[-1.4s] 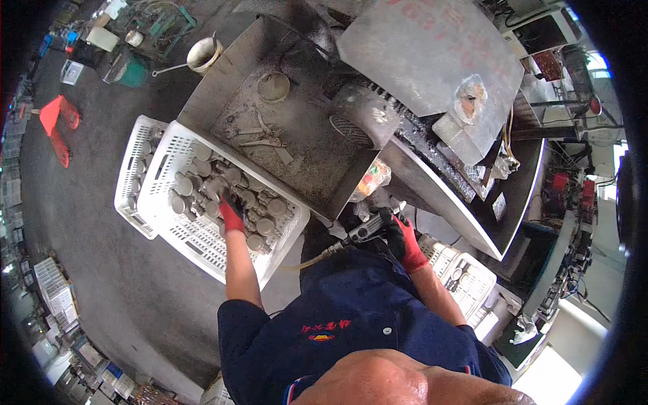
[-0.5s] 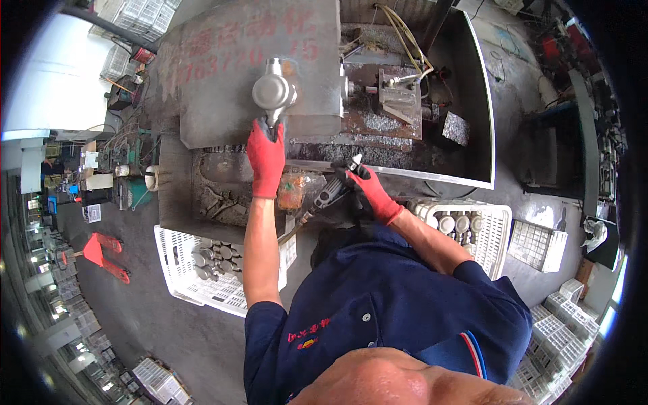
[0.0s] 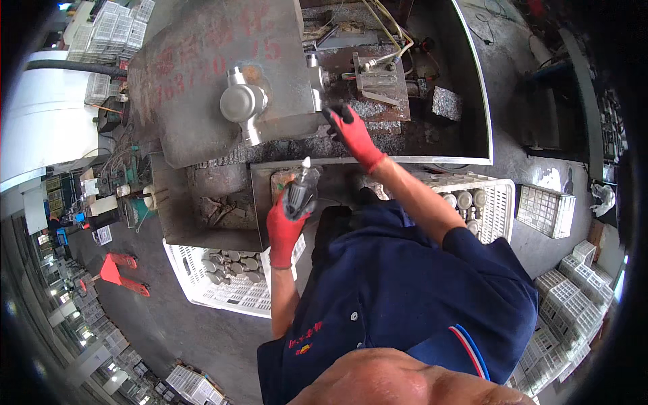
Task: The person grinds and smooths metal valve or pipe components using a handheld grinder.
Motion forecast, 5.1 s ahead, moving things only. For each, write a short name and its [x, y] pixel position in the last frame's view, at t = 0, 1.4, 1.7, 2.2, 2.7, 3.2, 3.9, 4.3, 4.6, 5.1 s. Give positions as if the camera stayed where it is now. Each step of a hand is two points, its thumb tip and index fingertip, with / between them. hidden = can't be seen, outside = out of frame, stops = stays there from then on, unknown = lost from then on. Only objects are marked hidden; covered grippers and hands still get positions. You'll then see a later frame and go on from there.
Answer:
handheld pneumatic grinder: [300, 191] [298, 217] [301, 222] [298, 229] [302, 225] [307, 223] [303, 212] [303, 191] [304, 197] [306, 209]
metal valve body: [242, 103] [242, 103] [242, 103] [246, 98] [338, 91] [332, 75] [329, 75] [331, 75] [344, 70] [320, 82]
metal valve body: [317, 79] [459, 99] [457, 105] stops
left hand: [311, 209]/[290, 186] [306, 235]/[288, 215] [308, 239]/[288, 221] [309, 244]/[290, 228] [310, 239]/[293, 224] [313, 236]/[297, 221] [311, 225]/[293, 209] [309, 208]/[291, 189] [310, 213]/[288, 195] [317, 227]/[293, 212]
right hand: [326, 116]/[327, 112] [459, 118]/[472, 121] [396, 118]/[422, 94] [266, 128]/[273, 92] [345, 111]/[342, 103] [335, 89]/[334, 87] [333, 92]/[335, 90] [336, 90]/[336, 87] [339, 91]/[343, 87] [394, 116]/[394, 105]

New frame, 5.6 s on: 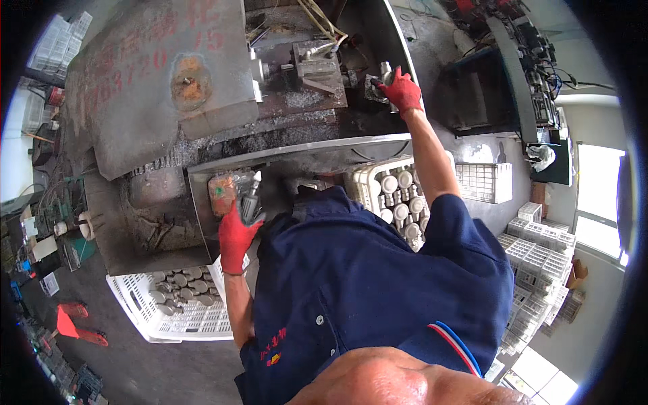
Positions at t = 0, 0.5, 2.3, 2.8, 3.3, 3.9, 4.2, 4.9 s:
handheld pneumatic grinder: [250, 200] [257, 177] [271, 173] [273, 201] [280, 204] [284, 215] [263, 223] [265, 238]
metal valve body: [388, 85] [312, 100] [301, 132] [397, 195] [400, 242] hidden hidden hidden
left hand: [262, 220]/[236, 199] [271, 192]/[247, 173] [281, 185]/[258, 159] [276, 218]/[268, 192] [282, 221]/[278, 196] [292, 231]/[275, 203] [278, 242]/[245, 212] [186, 289]/[181, 303]
right hand: [378, 86]/[400, 70] [322, 116]/[326, 81] [307, 131]/[295, 105] [393, 208]/[395, 198] [386, 246]/[407, 234] [399, 227]/[417, 221] [291, 211]/[284, 204] [259, 225]/[256, 221]

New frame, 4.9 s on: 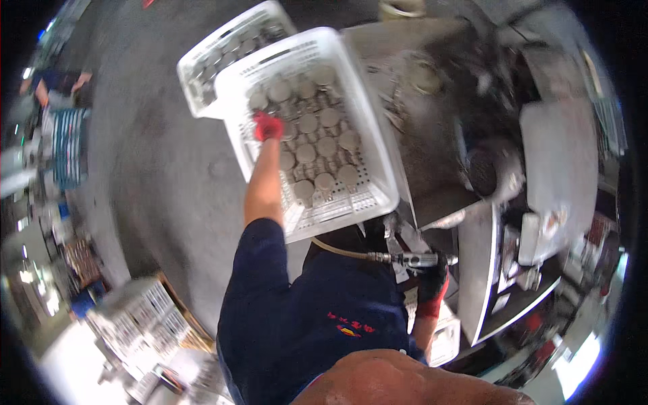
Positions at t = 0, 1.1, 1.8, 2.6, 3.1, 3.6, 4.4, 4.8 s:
handheld pneumatic grinder: [419, 260] [432, 249] [467, 275] [464, 257] [445, 250] [434, 241] [435, 242] [424, 239]
metal valve body: [536, 250] [536, 250] [536, 250] [528, 242] [529, 243] [500, 301] [504, 310] [504, 310]
metal valve body: hidden [326, 158] [568, 237] [562, 243] stops
left hand: [278, 116]/[254, 109] [318, 167]/[319, 166] [536, 213]/[542, 196] [451, 271]/[466, 244] [430, 265]/[436, 242] [421, 257]/[433, 231] [423, 255]/[434, 230] [412, 253]/[424, 227]
right hand: [438, 260]/[433, 249] [443, 256]/[443, 244] [481, 277]/[477, 272] [516, 245]/[509, 235] [517, 244]/[516, 236] [484, 308]/[487, 311] [527, 244]/[556, 249] [538, 241]/[553, 246]

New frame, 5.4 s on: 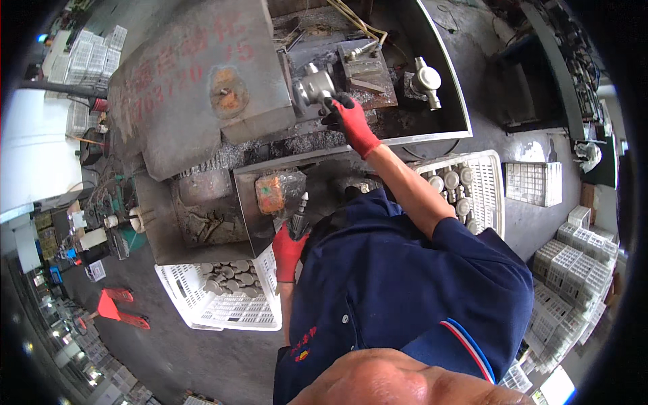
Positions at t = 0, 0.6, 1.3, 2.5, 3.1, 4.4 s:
handheld pneumatic grinder: [298, 221] [299, 218] [290, 196] [296, 202] [307, 165] [319, 173]
metal valve body: [426, 80] [426, 80] [426, 80] [425, 81] [347, 105] [317, 131]
metal valve body: [315, 87] [298, 76] [307, 72] [295, 77] stops
left hand: [308, 233]/[291, 221] [310, 227]/[294, 216] [299, 212]/[276, 197] [306, 220]/[279, 198] [323, 181]/[297, 162] [327, 185]/[306, 160]
right hand: [329, 98]/[326, 98] [304, 95]/[308, 94] [311, 90]/[312, 89] [414, 83]/[432, 65] [354, 109]/[349, 77] [327, 128]/[305, 101]

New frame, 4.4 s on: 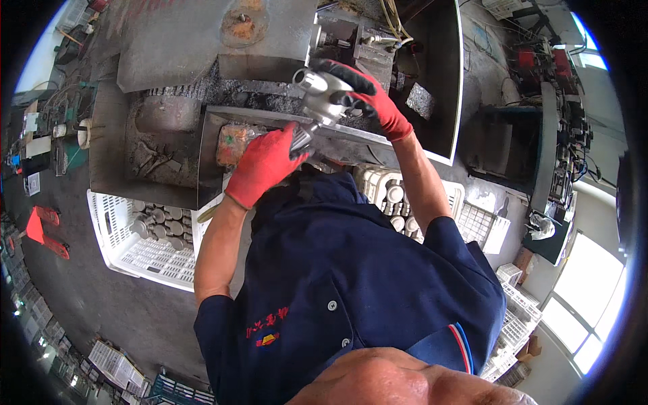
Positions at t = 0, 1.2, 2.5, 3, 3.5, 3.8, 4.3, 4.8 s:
handheld pneumatic grinder: [301, 140] [293, 194] [279, 199] [248, 206] [249, 198] [239, 195] [257, 176] [298, 146]
metal valve body: [325, 97] [389, 261] hidden hidden hidden hidden hidden hidden
metal valve body: hidden hidden hidden hidden hidden [156, 253] [153, 175] [235, 15]
left hand: [304, 155]/[292, 122] [290, 210]/[296, 185] [279, 225]/[262, 182] [164, 218]/[152, 214] [158, 219]/[159, 219] [172, 248]/[167, 244] [184, 208]/[172, 204] [247, 60]/[243, 33]
right hand: [338, 99]/[325, 63] [379, 268]/[403, 261] [292, 197]/[288, 186] [250, 194]/[247, 193] [250, 191]/[246, 184] [237, 181]/[234, 182] [267, 174]/[261, 172] [317, 127]/[311, 119]

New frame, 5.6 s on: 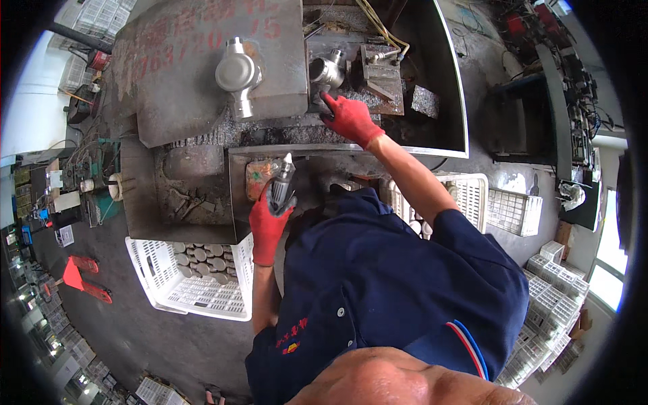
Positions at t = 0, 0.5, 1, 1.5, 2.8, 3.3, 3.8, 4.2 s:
handheld pneumatic grinder: [282, 184] [284, 198] [291, 199] [292, 197] [283, 208] [266, 217] [271, 210] [270, 209]
metal valve body: [327, 71] [326, 69] [324, 69] [366, 46] [434, 97] stops
metal valve body: [238, 73] [238, 73] [238, 73] [238, 73] [238, 73] [242, 69] [296, 47] [326, 80]
left hand: [295, 205]/[273, 180] [296, 216]/[273, 196] [298, 214]/[279, 193] [299, 213]/[281, 194] [292, 225]/[273, 203] [278, 228]/[255, 213] [283, 222]/[259, 204] [282, 224]/[261, 207]
right hand: [324, 119]/[326, 96] [325, 101]/[332, 88] [328, 91]/[334, 76] [396, 60]/[398, 33] [353, 118]/[354, 86] [264, 103]/[270, 62] [314, 73]/[316, 66] [338, 98]/[334, 94]

